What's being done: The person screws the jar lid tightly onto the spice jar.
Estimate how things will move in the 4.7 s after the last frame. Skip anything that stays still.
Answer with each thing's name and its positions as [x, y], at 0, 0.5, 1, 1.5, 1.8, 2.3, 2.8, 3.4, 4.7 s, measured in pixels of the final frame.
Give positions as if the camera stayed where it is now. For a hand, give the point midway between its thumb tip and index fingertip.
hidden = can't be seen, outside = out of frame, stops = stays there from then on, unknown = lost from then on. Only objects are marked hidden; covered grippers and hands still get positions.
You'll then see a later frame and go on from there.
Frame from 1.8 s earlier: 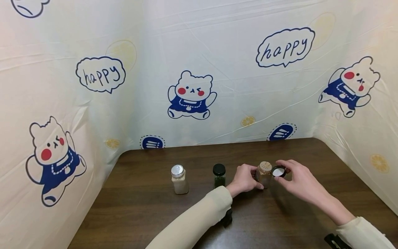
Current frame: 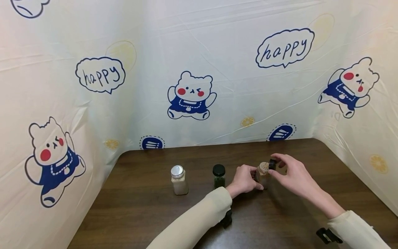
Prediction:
black jar lid: [273, 165] [270, 164] [267, 164] [266, 166] stops
right hand: [265, 164] [263, 164] [260, 165] [257, 166] [256, 166] [256, 167] [256, 167] [256, 165] [260, 167]

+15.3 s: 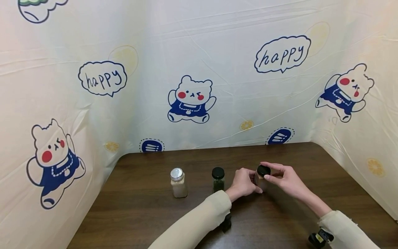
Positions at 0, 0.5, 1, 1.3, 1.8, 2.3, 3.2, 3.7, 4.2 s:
left hand: [257, 186] [257, 187] [256, 185] [257, 185] [257, 185] [256, 181] [253, 183] [243, 190] [228, 198]
right hand: [257, 170] [258, 170] [258, 170] [258, 170] [257, 170] [257, 170] [248, 174] [239, 185] [234, 199]

